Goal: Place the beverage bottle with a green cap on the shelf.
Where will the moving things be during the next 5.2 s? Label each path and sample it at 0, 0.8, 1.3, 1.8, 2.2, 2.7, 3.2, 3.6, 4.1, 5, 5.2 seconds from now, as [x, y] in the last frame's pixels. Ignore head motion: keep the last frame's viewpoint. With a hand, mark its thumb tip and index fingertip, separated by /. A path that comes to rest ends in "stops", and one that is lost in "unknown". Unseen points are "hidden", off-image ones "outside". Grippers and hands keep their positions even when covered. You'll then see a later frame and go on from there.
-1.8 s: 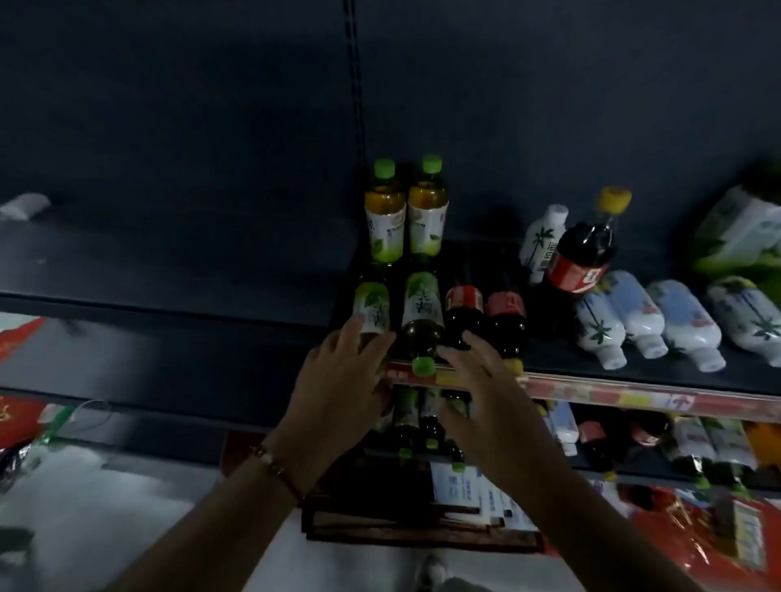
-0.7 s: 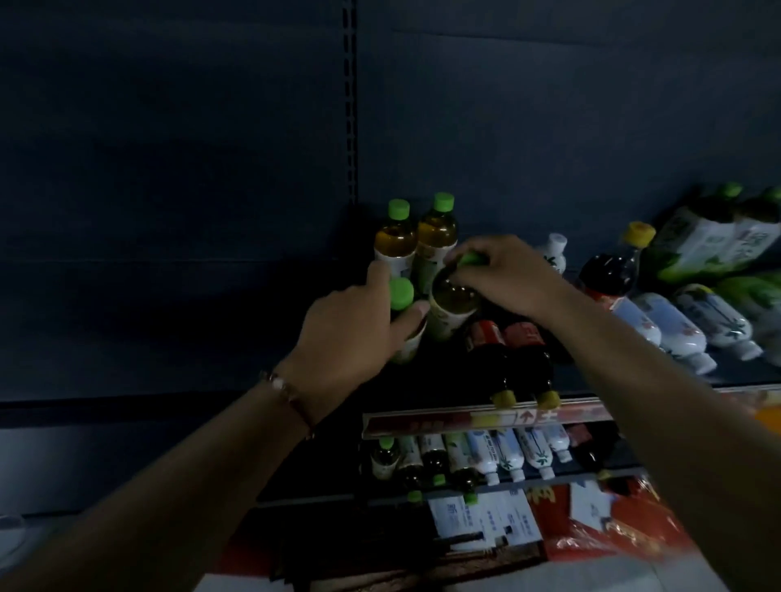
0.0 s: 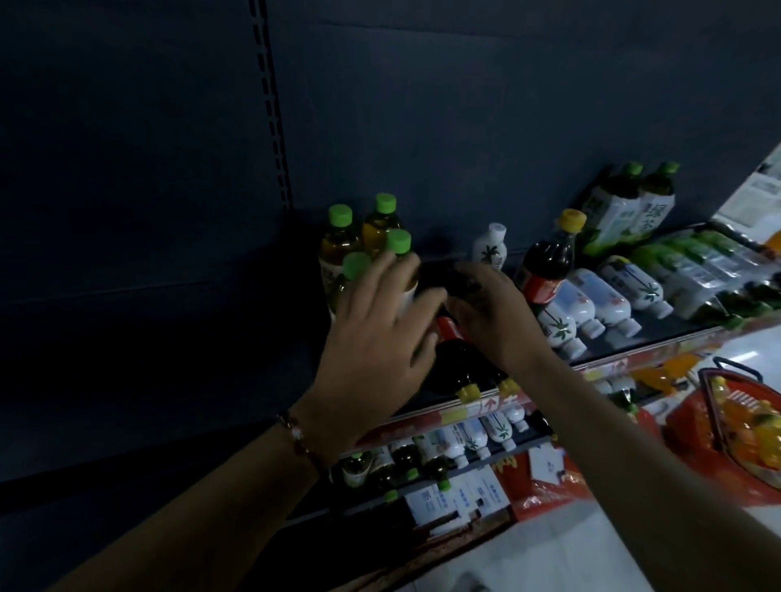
cola bottle with yellow cap: [454, 352] [452, 347] [475, 322] [453, 299] [462, 297] stops
cola bottle with yellow cap: [498, 372] [515, 330] [501, 295] [499, 295] [493, 296] stops
white coconut drink bottle: [558, 327] [558, 327] [558, 327] [558, 327] [558, 327] [558, 327] [539, 306] [561, 320] [589, 319] [570, 314] [570, 314]
white coconut drink bottle: [576, 305] [576, 305] [576, 305] [576, 305] [576, 305] [576, 305] [580, 293] [602, 298] [595, 297] [586, 293] [586, 293]
left hand: [430, 332]/[433, 287] [484, 398]/[487, 367] [509, 311]/[464, 299] [479, 239]/[451, 211] [491, 259]/[485, 207] [583, 382]/[584, 338] [572, 362]/[570, 320] [587, 368]/[594, 345] [606, 306]/[587, 284] [628, 350]/[622, 305] [615, 346]/[615, 310]
right hand: [445, 300]/[448, 271] [531, 355]/[526, 313] [487, 247]/[483, 241] [504, 257]/[484, 219] [526, 267]/[519, 211] [606, 335]/[604, 295] [599, 333]/[589, 294] [623, 282]/[604, 272] [607, 277]/[593, 239] [654, 317]/[651, 267] [660, 315]/[650, 269]

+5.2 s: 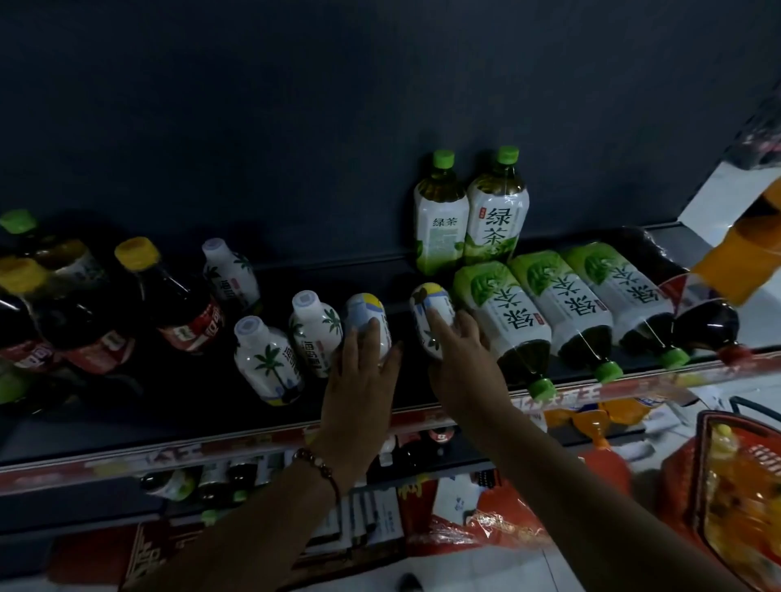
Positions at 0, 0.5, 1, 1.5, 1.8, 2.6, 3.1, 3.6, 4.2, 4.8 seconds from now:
white coconut drink bottle: [367, 323] [369, 339] [371, 335] [373, 331] stops
large green tea bottle with green cap: [506, 320] [506, 320] [506, 320] [506, 320] [506, 320] [501, 321] [546, 320] [516, 311] [506, 309] [506, 309]
large green tea bottle with green cap: [566, 308] [566, 308] [566, 308] [566, 308] [566, 308] [603, 282] [573, 279] [576, 278] [581, 266] [581, 266]
large cola bottle with red cap: [681, 297] [681, 297] [681, 297] [681, 297] [681, 297] [681, 297] [681, 297] [681, 297] [681, 297] [722, 301]
left hand: [373, 401]/[391, 352] [390, 408]/[402, 349] [394, 337]/[375, 328] [424, 309]/[418, 282] [570, 396]/[558, 313] [556, 402]/[546, 325] [599, 317]/[578, 265] [561, 267]/[518, 237] [678, 372]/[700, 302] [662, 381]/[657, 319]
right hand: [439, 366]/[434, 302] [433, 311]/[442, 293] [418, 310]/[432, 287] [540, 366]/[548, 313] [579, 383]/[603, 310] [626, 248]/[615, 241] [579, 231]/[566, 201] [581, 232]/[571, 207] [691, 335]/[707, 284] [755, 349]/[770, 287]

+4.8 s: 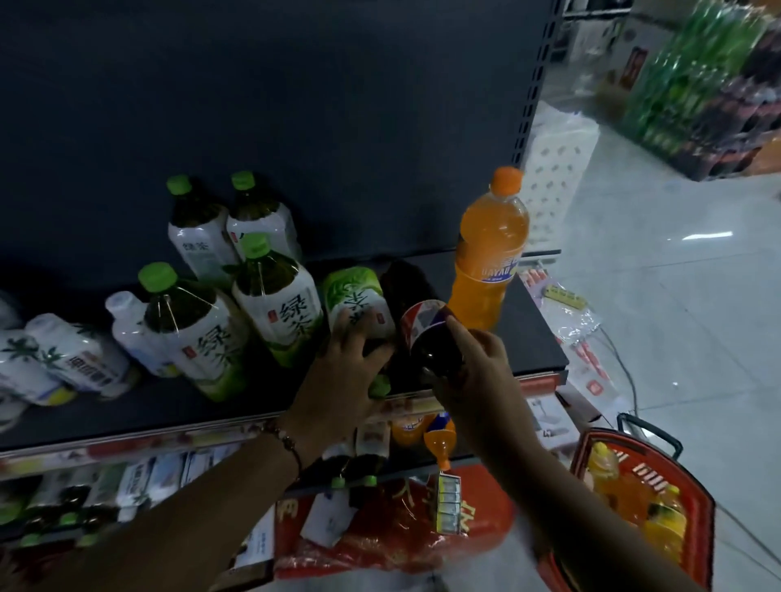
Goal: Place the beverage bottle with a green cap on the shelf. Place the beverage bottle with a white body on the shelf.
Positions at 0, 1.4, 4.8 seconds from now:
large cola bottle with red cap: [425, 327] [415, 265] hidden
left hand: [390, 407]/[391, 344] [367, 305]/[332, 258] [244, 494]/[245, 479]
right hand: [433, 378]/[449, 315] [419, 281]/[432, 200] [323, 477]/[338, 468]

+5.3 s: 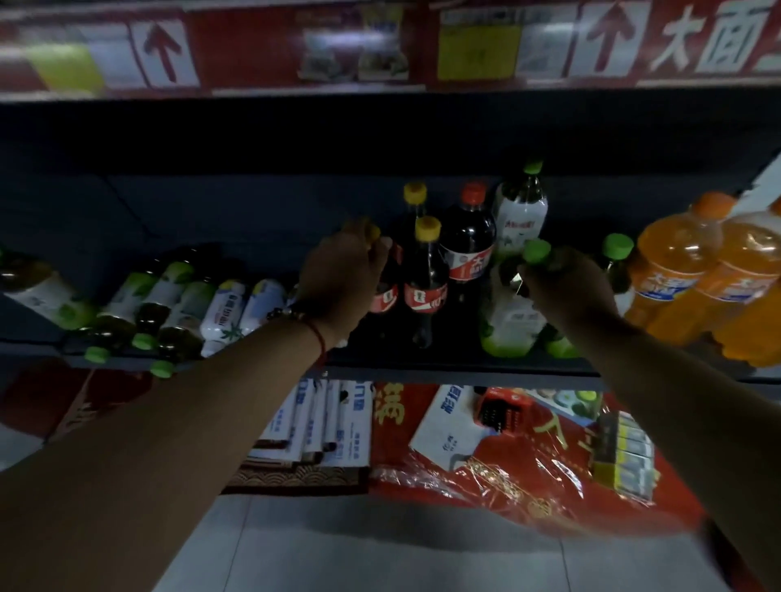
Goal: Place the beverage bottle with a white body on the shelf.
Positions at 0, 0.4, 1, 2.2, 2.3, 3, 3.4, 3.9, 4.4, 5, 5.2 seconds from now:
cola bottle with yellow cap: [379, 290] [382, 274] [373, 281] stops
white coconut drink bottle: [347, 310] [347, 310] [345, 298] [315, 311] stops
white coconut drink bottle: [292, 318] [294, 320] [296, 322] [275, 310] stops
white coconut drink bottle: [223, 314] [223, 314] [223, 314] [223, 314] [223, 314] [209, 316] [168, 319] [166, 301] [87, 343] stops
small green tea bottle with green cap: [183, 323] [183, 323] [183, 323] [183, 323] [183, 323] [183, 323] [183, 323] [183, 323] [183, 323] [123, 316] [153, 304]
small green tea bottle with green cap: [164, 299] [164, 299] [164, 299] [164, 299] [164, 299] [164, 299] [164, 299] [164, 299] [164, 299] [139, 303] [94, 317]
left hand: [382, 236]/[369, 235] [387, 235]/[368, 189] [299, 371]/[306, 346] [247, 346]/[231, 294] [238, 367]/[225, 313] [221, 346]/[222, 309] [197, 327]/[207, 291] [216, 277]/[210, 237] [165, 365]/[155, 320] [144, 346]/[141, 328] [92, 330]/[106, 310]
right hand: [522, 261]/[529, 268] [435, 332]/[435, 306] [323, 357]/[327, 323] [264, 354]/[255, 315] [224, 379]/[211, 333] [240, 351]/[233, 345] [235, 282]/[249, 269] [229, 292]/[238, 250] [165, 365]/[146, 319] [83, 302]/[122, 290] [111, 266]/[143, 256]

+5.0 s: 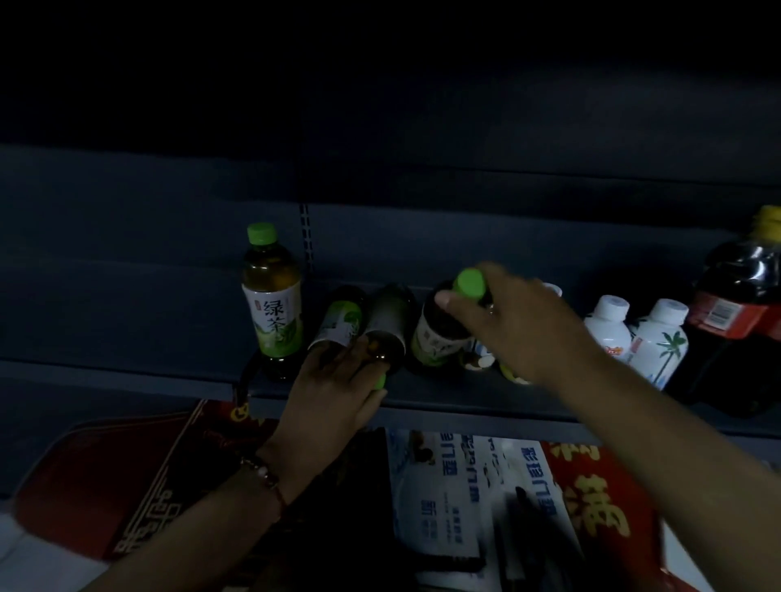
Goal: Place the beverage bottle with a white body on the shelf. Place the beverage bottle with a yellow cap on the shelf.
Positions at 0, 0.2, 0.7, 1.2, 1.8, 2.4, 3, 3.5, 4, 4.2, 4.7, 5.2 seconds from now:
small green tea bottle with green cap: [444, 327] [447, 322] [446, 321] [448, 329] [443, 337] [443, 337] [449, 284] stops
small green tea bottle with green cap: [386, 330] [392, 328] [393, 307] [392, 247] stops
small green tea bottle with green cap: [337, 327] [337, 327] [337, 327] [337, 333] [336, 341] [337, 314] [337, 307] [393, 363] hidden hidden hidden outside
small green tea bottle with green cap: [273, 305] [273, 305] [273, 305] [273, 305] [273, 305] [273, 305] [277, 305] [289, 363] [258, 52] hidden hidden outside
left hand: [374, 390]/[375, 364] [376, 348]/[380, 327] [414, 235]/[401, 218] [381, 302]/[375, 258] [326, 392]/[337, 338] [357, 246]/[327, 227] [308, 311]/[297, 291] [309, 334]/[328, 338] unknown
right hand: [443, 294]/[457, 291] [451, 260]/[463, 258] [426, 272]/[429, 214] [392, 256]/[395, 189] [390, 265]/[387, 214] [395, 265]/[390, 212] [299, 294]/[349, 227] [356, 319]/[380, 283] unknown

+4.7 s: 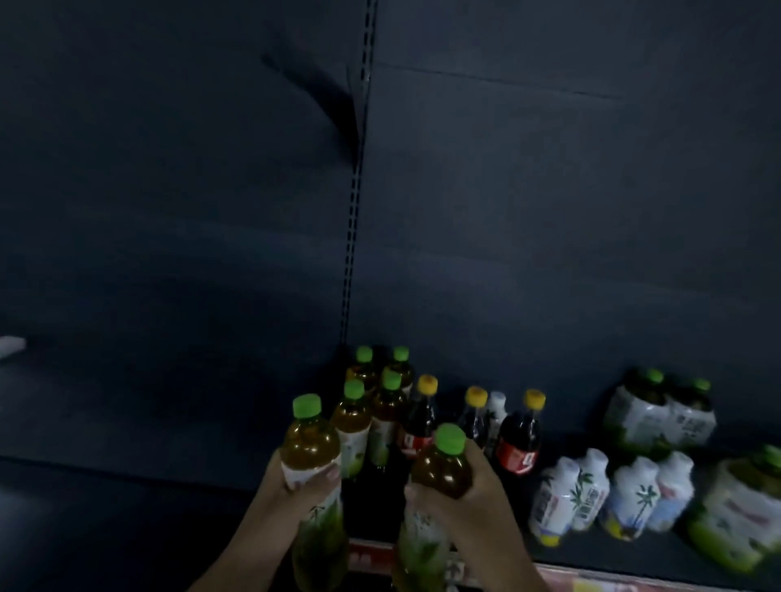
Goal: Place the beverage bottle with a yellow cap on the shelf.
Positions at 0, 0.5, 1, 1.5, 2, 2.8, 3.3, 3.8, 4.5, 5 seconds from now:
cola bottle with yellow cap: [417, 433] [417, 433] [417, 433] [432, 413] [441, 396] [450, 480] outside outside outside outside
cola bottle with yellow cap: [473, 421] [473, 421] [473, 421] [466, 446] [483, 408] [580, 535] outside outside outside outside
small green tea bottle with green cap: [433, 513] [412, 475] [417, 473] [416, 480] [416, 480] [416, 480] [416, 480] hidden hidden hidden
small green tea bottle with green cap: [314, 488] [364, 466] [369, 463] [370, 468] [370, 468] [370, 468] [370, 468] hidden hidden hidden
left hand: [353, 474]/[338, 444] [396, 475]/[387, 436] [391, 482]/[356, 417] [449, 410]/[449, 368] [466, 371]/[449, 359] [470, 386]/[467, 390] outside outside outside/[327, 563] outside/[333, 559]
right hand: [406, 498]/[425, 444] [392, 470]/[408, 432] [402, 468]/[432, 422] [451, 402]/[468, 396] [474, 373]/[477, 371] [564, 443]/[555, 458] outside outside [354, 587]/[359, 572] outside

